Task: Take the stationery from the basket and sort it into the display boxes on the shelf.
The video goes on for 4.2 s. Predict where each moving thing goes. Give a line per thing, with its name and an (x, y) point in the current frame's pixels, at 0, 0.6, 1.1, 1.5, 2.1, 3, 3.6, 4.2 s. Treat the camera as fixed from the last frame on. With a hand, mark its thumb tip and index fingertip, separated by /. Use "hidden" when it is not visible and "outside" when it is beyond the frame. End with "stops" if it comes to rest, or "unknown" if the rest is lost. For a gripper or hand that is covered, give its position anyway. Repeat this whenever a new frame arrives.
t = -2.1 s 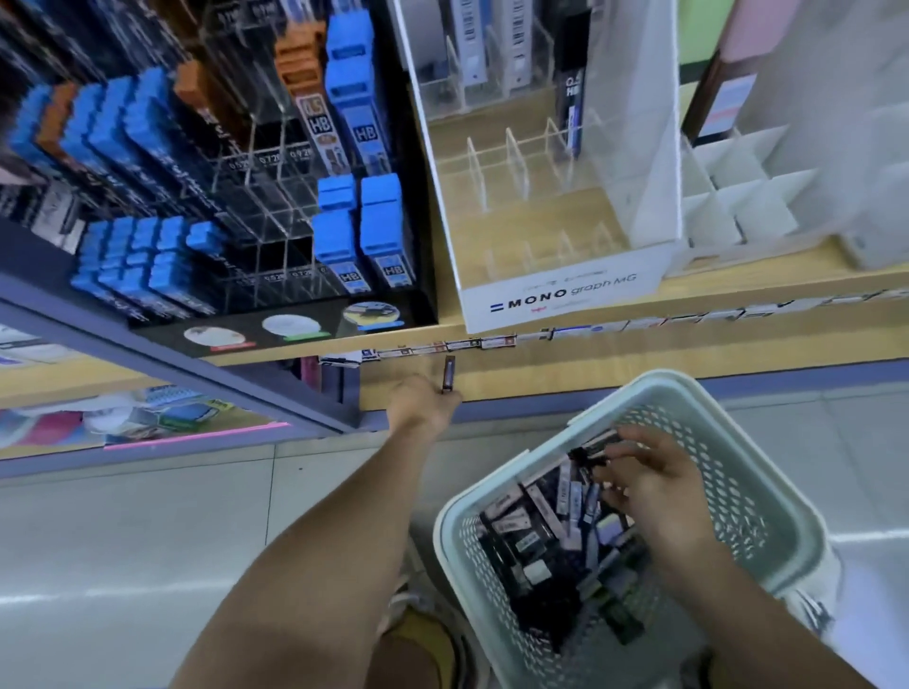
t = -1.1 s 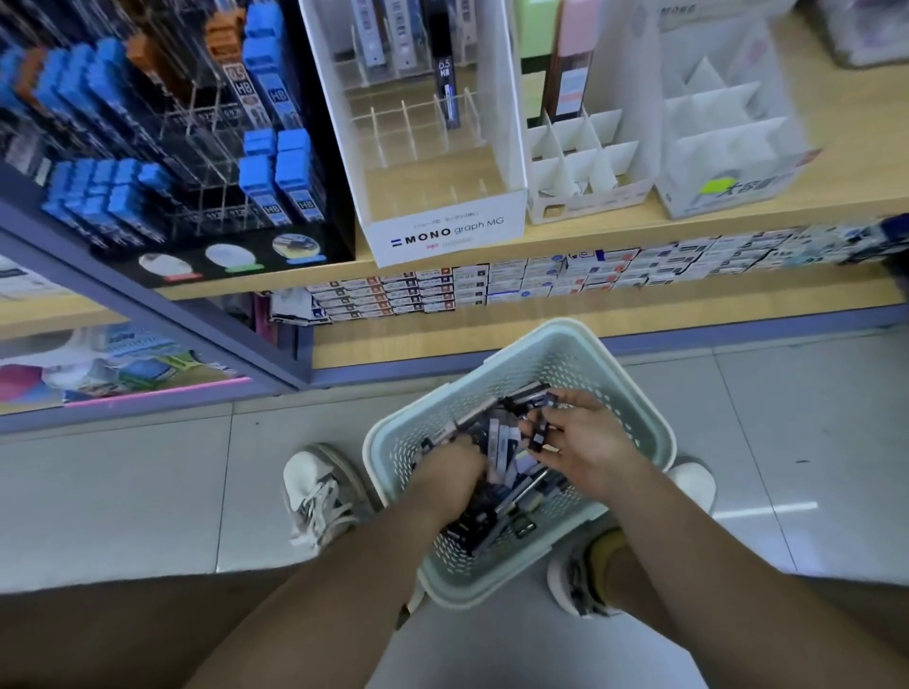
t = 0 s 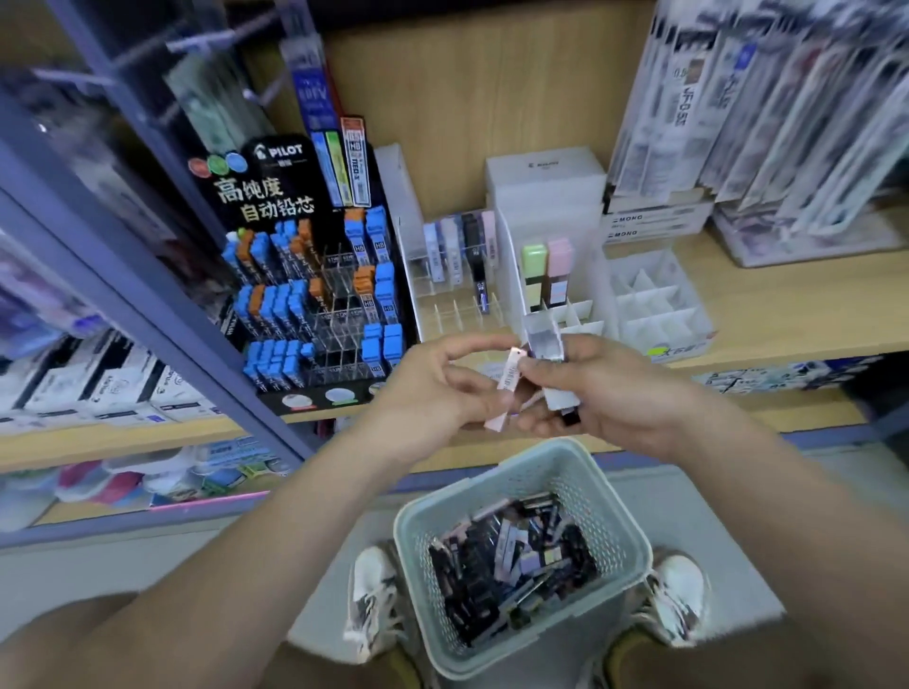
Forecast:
black lead case with blue label: (568, 413) (589, 345) (604, 293) (546, 262) (574, 276) (735, 300) (726, 301) (734, 301)
clear lead case with white cap: (551, 362) (588, 310) (563, 291) (498, 251) (556, 212) (661, 261) (666, 262) (669, 270)
slim pink lead case: (506, 388) (514, 331) (520, 287) (448, 235) (543, 263) (713, 287) stops
left hand: (517, 400)/(522, 342) (563, 291)/(562, 294) (564, 289)/(564, 272) (480, 214)/(486, 226) (534, 180)/(542, 188) (669, 236)/(666, 232) (666, 240)/(665, 237) (675, 246)/(674, 244)
right hand: (513, 364)/(507, 373) (553, 322)/(547, 313) (558, 279)/(551, 269) (502, 283)/(513, 261) (550, 277)/(548, 283) (723, 305)/(718, 318) (728, 312)/(723, 313) (730, 303)/(728, 318)

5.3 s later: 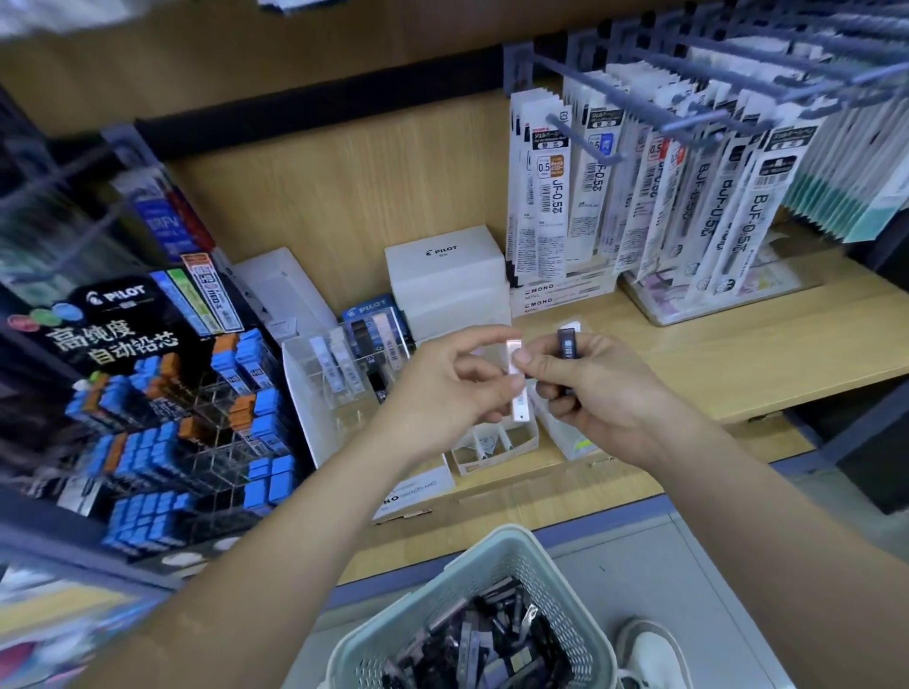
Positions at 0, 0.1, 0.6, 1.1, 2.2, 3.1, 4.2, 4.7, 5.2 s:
black lead case with blue label: (567, 355) (558, 363) (522, 363) (494, 360) (466, 347) (386, 388) (392, 376) stops
slim pink lead case: (517, 379) (489, 364) (383, 326) (376, 327) hidden (389, 336) stops
left hand: (521, 381)/(520, 330) (488, 363)/(486, 323) (382, 307)/(374, 289) (360, 297)/(362, 286) (391, 293)/(400, 294) (375, 372)/(376, 364) (373, 589)/(397, 582) outside/(414, 642) (446, 674)/(440, 649)
right hand: (511, 360)/(517, 359) (512, 349)/(507, 350) (502, 355)/(497, 352) (471, 354)/(470, 349) (450, 350)/(453, 322) (440, 400)/(424, 391) (511, 517)/(495, 525) (510, 626)/(518, 610) (464, 687)/(470, 686)

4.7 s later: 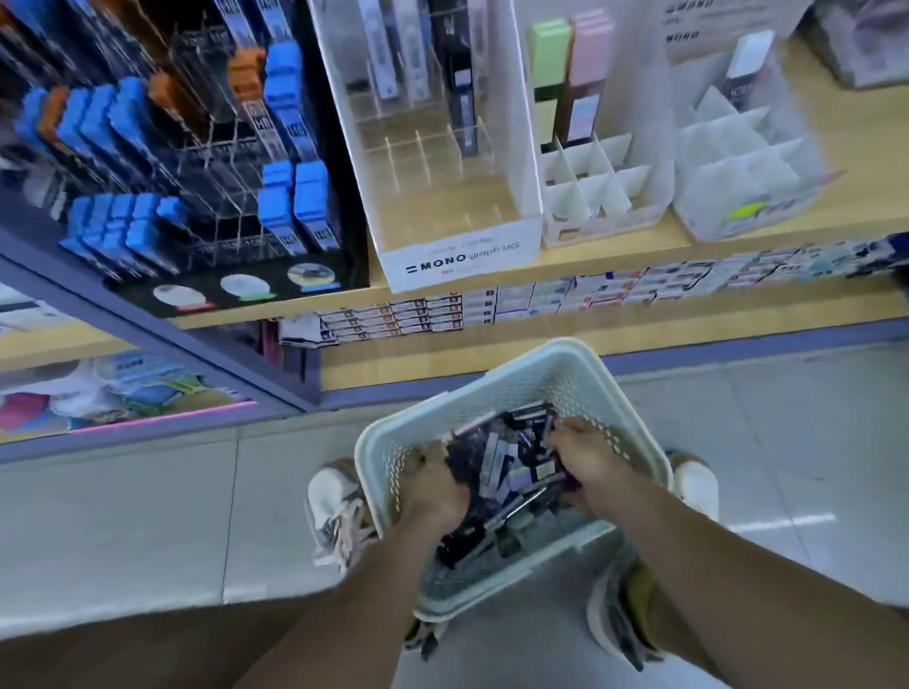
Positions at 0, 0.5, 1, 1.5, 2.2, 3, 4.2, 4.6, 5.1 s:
lead case with purple and green cap: (528, 476) (528, 476) (526, 477) (583, 464) hidden hidden hidden hidden hidden
black lead case with blue label: hidden hidden hidden (522, 433) (551, 271) outside outside outside outside
slim pink lead case: hidden hidden hidden hidden (455, 401) (380, 150) hidden hidden hidden
left hand: (463, 483)/(440, 442) (472, 472)/(465, 451) (469, 482)/(480, 470) (518, 429)/(519, 400) (507, 320)/(534, 261) outside outside outside outside
right hand: (547, 437)/(553, 426) (490, 484)/(496, 484) (514, 457)/(531, 447) (519, 414)/(512, 402) (546, 322)/(523, 305) outside outside outside outside/(474, 11)

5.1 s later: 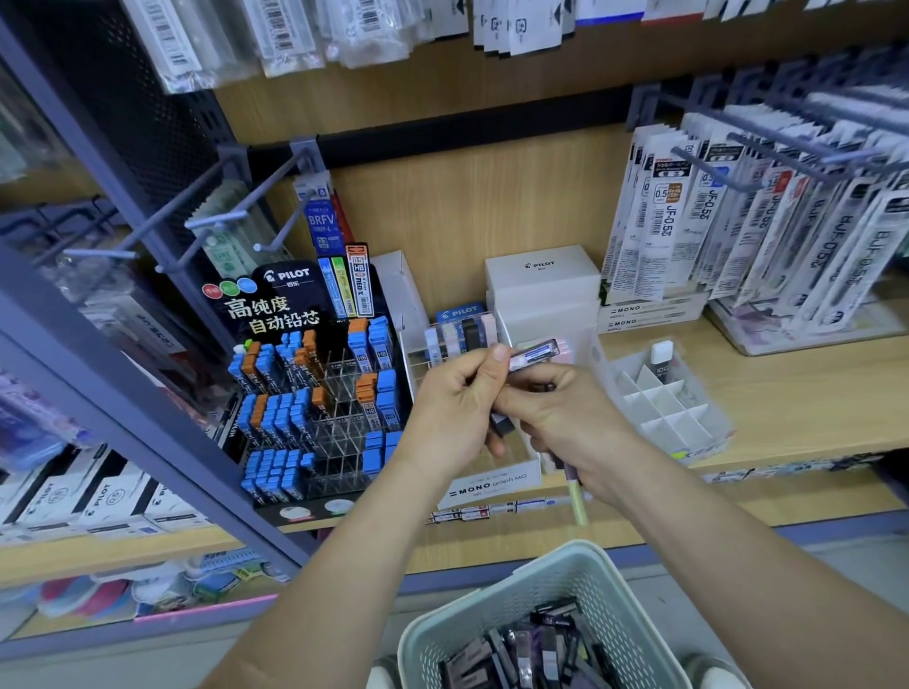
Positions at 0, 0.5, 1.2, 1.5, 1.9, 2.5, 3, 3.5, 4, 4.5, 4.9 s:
lead case with purple and green cap: (574, 490) (620, 494) (654, 456) (655, 456) (654, 468) (621, 453) (607, 456) (622, 443) (612, 452) (598, 474) (569, 483)
black lead case with blue label: (525, 357) (536, 354) (497, 378) (497, 384) (493, 391) (493, 376) stops
slim black lead case: (500, 420) (530, 385) (556, 347) (554, 350) (545, 375) (540, 367) (522, 363) (483, 383) (488, 397) (475, 403) (474, 404)
slim pink lead case: hidden hidden hidden hidden hidden hidden (439, 380) hidden hidden hidden (477, 391)
left hand: (506, 343)/(529, 372) (507, 341)/(525, 370) (493, 359)/(491, 373) (492, 369)/(500, 354) (490, 375)/(492, 372) (510, 331)/(526, 330) (493, 339)/(512, 325) (479, 356)/(479, 357) (493, 377)/(494, 367) (462, 356)/(483, 356) (478, 327)/(503, 316)
right hand: (488, 386)/(491, 400) (506, 385)/(498, 396) (553, 345)/(548, 379) (557, 348)/(551, 380) (549, 368)/(548, 394) (525, 371)/(533, 371) (519, 353)/(492, 359) (555, 353)/(551, 350) (544, 365)/(541, 361) (510, 392)/(498, 387) (471, 392)/(472, 403)

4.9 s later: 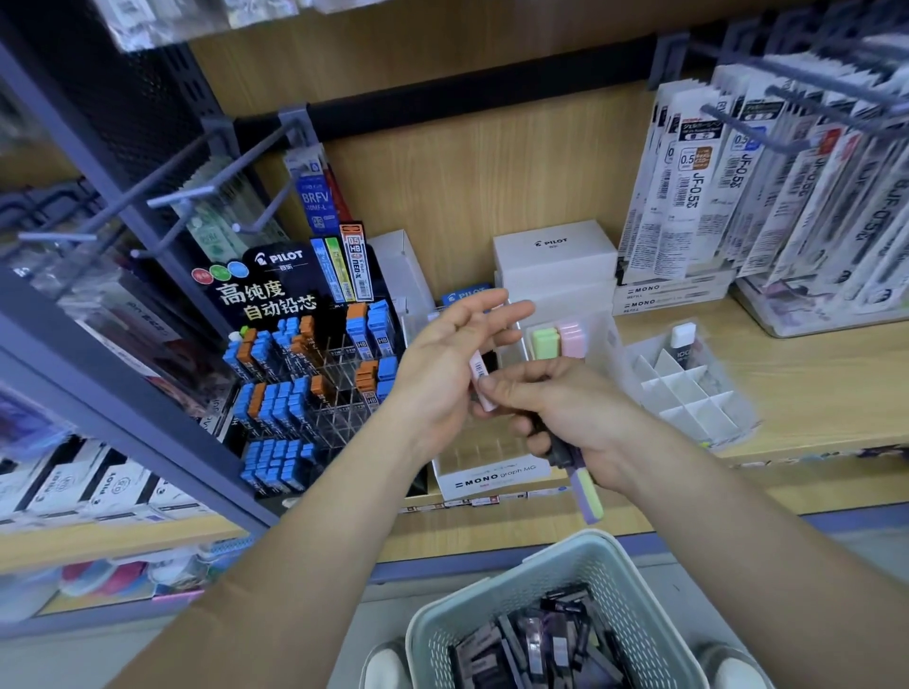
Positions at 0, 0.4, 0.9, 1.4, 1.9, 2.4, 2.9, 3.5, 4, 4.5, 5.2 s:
lead case with purple and green cap: (581, 480) (623, 440) (630, 435) (631, 439) (630, 440) (609, 447) (620, 417) (623, 419) (616, 429) (612, 430) (619, 446)
slim black lead case: (480, 394) (479, 394) (481, 380) (487, 380) (498, 388) (501, 378) stops
slim pink lead case: (481, 381) (551, 323) (557, 320) (544, 333) (544, 331) (517, 330) (498, 299) (502, 321) stops
slim black lead case: hidden hidden hidden hidden hidden hidden hidden (611, 382) (601, 388) (593, 399) (531, 365)
slim black lead case: hidden hidden hidden hidden hidden hidden hidden (594, 378) (585, 379) (577, 379) (592, 427)
left hand: (483, 311)/(510, 299) (461, 378)/(475, 368) (467, 373)/(471, 369) (476, 369)/(492, 361) (492, 369)/(503, 350) (482, 305)/(487, 296) (495, 264)/(494, 258) (501, 308)/(506, 311) (504, 371)/(518, 349) (497, 367)/(518, 349) (521, 381)/(519, 375)
right hand: (476, 382)/(477, 394) (548, 341)/(550, 344) (559, 334)/(555, 334) (564, 342)/(549, 334) (571, 342)/(562, 342) (548, 349)/(545, 335) (595, 355)/(580, 322) (578, 346)/(571, 307) (580, 366)/(560, 332) (557, 354)/(549, 326) (541, 327)/(536, 355)

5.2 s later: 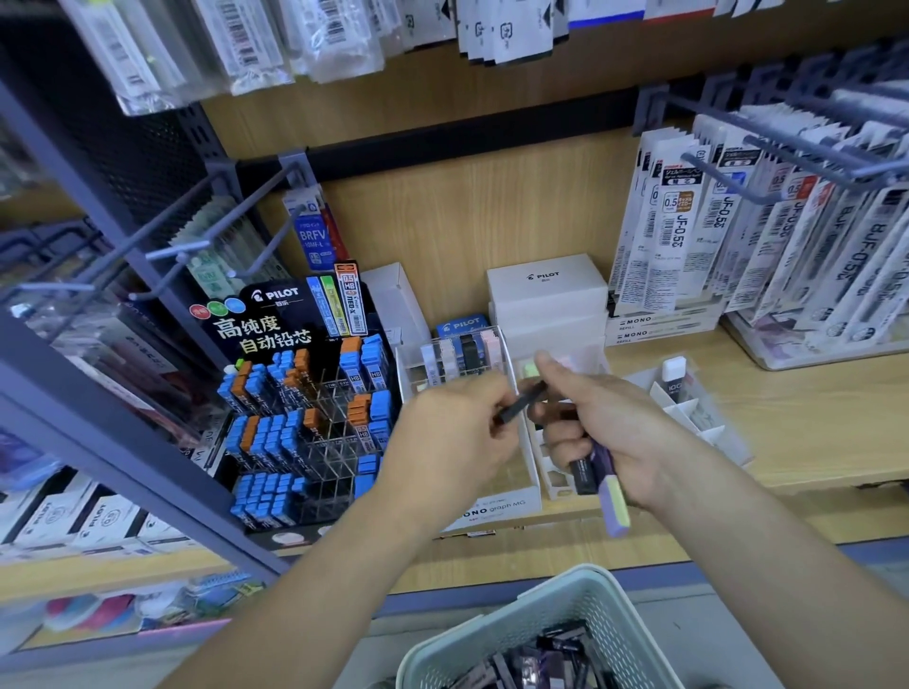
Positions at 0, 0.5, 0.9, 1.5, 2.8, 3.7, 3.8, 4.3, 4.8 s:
lead case with purple and green cap: (608, 486) (589, 479) (603, 493) (604, 467) (606, 461) (607, 487) (619, 505) (627, 489) (578, 470)
slim black lead case: (520, 403) (517, 420) (489, 391) (488, 436) (494, 469) (492, 474) (492, 474) (492, 474) hidden
slim black lead case: (581, 466) (564, 457) (572, 473) (583, 436) (561, 433) (502, 397) (489, 393) (487, 445) (494, 470)
left hand: (510, 419)/(508, 414) (511, 388)/(521, 371) (461, 386)/(454, 369) (482, 420)/(491, 397) (488, 460)/(479, 455) (511, 409)/(497, 345) (504, 403)/(491, 343) (480, 428)/(493, 410) (491, 460)/(501, 448)
right hand: (530, 365)/(525, 392) (499, 379)/(499, 358) (493, 405)/(495, 395) (544, 377)/(545, 374) (570, 423)/(549, 362) (529, 397)/(508, 392) (506, 394)/(497, 418) (567, 388)/(565, 401) (575, 424)/(586, 396)

